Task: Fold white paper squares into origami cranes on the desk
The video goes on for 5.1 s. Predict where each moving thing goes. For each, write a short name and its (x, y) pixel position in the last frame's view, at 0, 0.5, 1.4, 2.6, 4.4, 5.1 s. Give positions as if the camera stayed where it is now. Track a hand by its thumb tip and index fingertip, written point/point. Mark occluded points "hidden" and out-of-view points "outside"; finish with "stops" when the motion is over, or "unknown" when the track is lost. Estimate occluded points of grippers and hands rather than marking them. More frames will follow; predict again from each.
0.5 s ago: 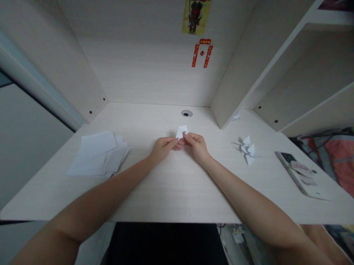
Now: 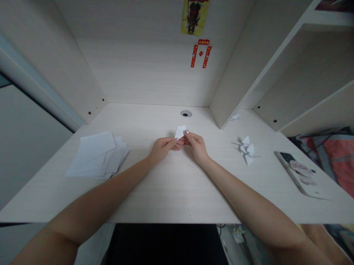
left hand: (178, 140)/(183, 144) (181, 144)/(184, 148) (176, 137)/(179, 144) (175, 128)/(175, 132) (177, 130)/(178, 131) (178, 132)/(177, 131)
right hand: (185, 132)/(181, 141) (185, 132)/(183, 140) (186, 132)/(183, 140) (184, 129)/(183, 127) stops

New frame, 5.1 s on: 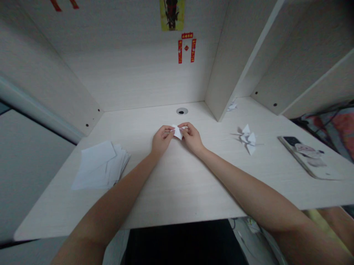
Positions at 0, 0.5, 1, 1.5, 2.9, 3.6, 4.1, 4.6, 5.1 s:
partly folded white paper crane: (177, 132) (172, 129) (171, 129) (173, 129) (171, 128) (170, 127) (175, 128) (171, 132) (175, 132)
left hand: (175, 132)/(174, 131) (167, 128)/(169, 125) (168, 126)/(170, 123) (173, 130)/(170, 122) (172, 130)/(170, 123) (171, 129)/(169, 120) (170, 127)/(170, 124) (166, 126)/(168, 123) (176, 132)/(175, 124)
right hand: (181, 129)/(179, 128) (178, 133)/(176, 126) (174, 137)/(171, 134) (178, 133)/(177, 133) (178, 130)/(177, 132) (176, 131)/(176, 132) (180, 128)/(179, 128) (179, 133)/(174, 132) (181, 132)/(174, 128)

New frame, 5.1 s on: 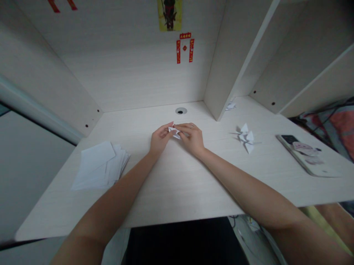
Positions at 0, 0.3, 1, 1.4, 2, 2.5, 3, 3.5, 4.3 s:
left hand: (175, 131)/(174, 123) (180, 136)/(174, 122) (175, 133)/(170, 121) (175, 134)/(171, 122) (170, 130)/(166, 120) (173, 133)/(171, 121) (175, 134)/(173, 121) (176, 134)/(173, 122) (172, 133)/(174, 125)

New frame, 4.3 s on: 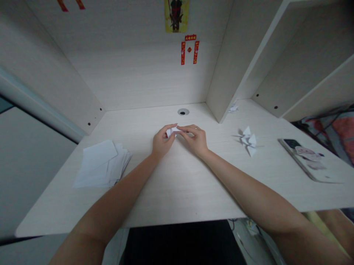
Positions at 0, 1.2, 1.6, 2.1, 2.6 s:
right hand: (179, 132)/(177, 128) (180, 133)/(175, 130) (179, 132)/(177, 121) (176, 134)/(176, 124) (180, 132)/(176, 126)

